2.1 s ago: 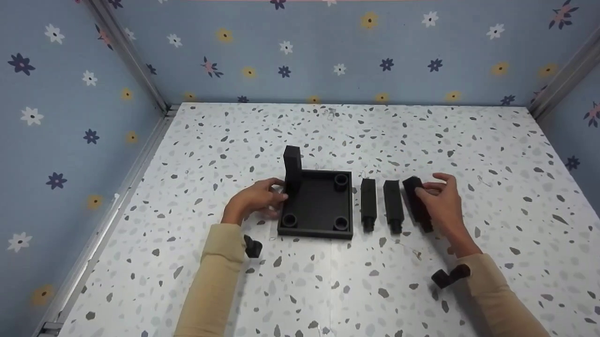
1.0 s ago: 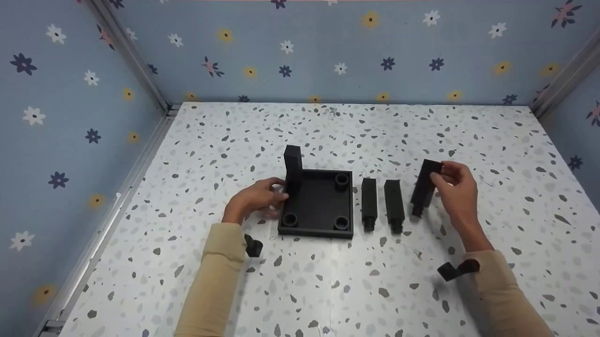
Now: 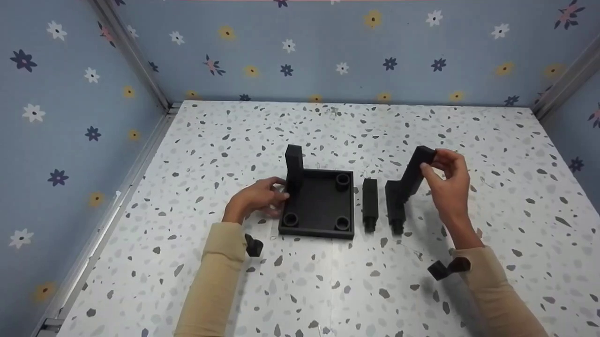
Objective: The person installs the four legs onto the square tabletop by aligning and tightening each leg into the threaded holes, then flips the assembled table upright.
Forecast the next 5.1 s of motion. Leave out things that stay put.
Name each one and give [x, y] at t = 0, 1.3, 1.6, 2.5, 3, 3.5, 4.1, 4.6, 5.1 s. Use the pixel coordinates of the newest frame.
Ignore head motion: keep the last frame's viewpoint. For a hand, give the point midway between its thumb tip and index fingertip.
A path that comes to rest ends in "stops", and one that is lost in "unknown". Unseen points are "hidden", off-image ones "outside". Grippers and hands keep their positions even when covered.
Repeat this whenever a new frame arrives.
black square table leg: [413, 174] [375, 160] [364, 160] [347, 162] stops
right hand: [422, 153] [380, 146] [368, 146] [351, 146] [347, 150] [348, 147] [343, 139] [341, 145] [342, 147]

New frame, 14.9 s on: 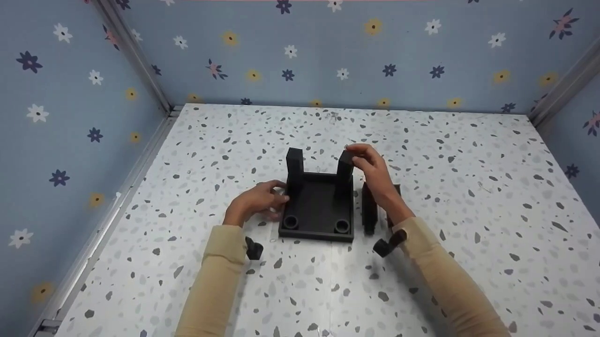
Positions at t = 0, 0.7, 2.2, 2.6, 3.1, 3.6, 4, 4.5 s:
right hand: [344, 148] [341, 149] [337, 154] stops

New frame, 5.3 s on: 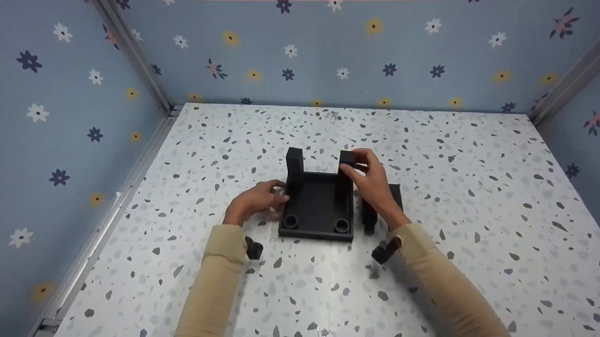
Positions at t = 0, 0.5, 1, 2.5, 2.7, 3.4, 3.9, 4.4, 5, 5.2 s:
right hand: [339, 155] [340, 155] [339, 155] [352, 157] [353, 159] [363, 166] [371, 169] [382, 170] [388, 177] [388, 179]

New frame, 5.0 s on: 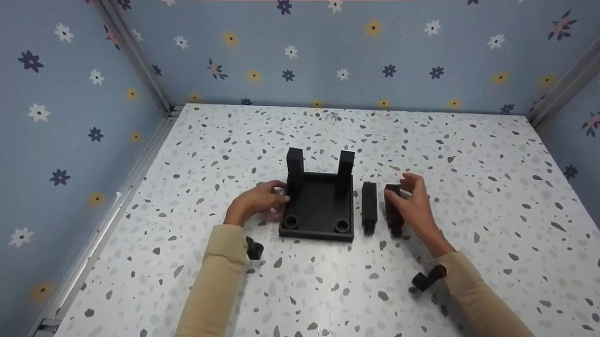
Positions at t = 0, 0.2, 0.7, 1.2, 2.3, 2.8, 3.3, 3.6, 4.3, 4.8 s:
black square table leg: [394, 210] [394, 210] [394, 210] [398, 210] [401, 205] [400, 200] [396, 194] [394, 191] [387, 185] [376, 182]
right hand: [388, 178] [388, 179] [388, 181] [392, 181] [396, 179] [397, 174] [395, 168] [394, 166] [389, 162] [379, 162]

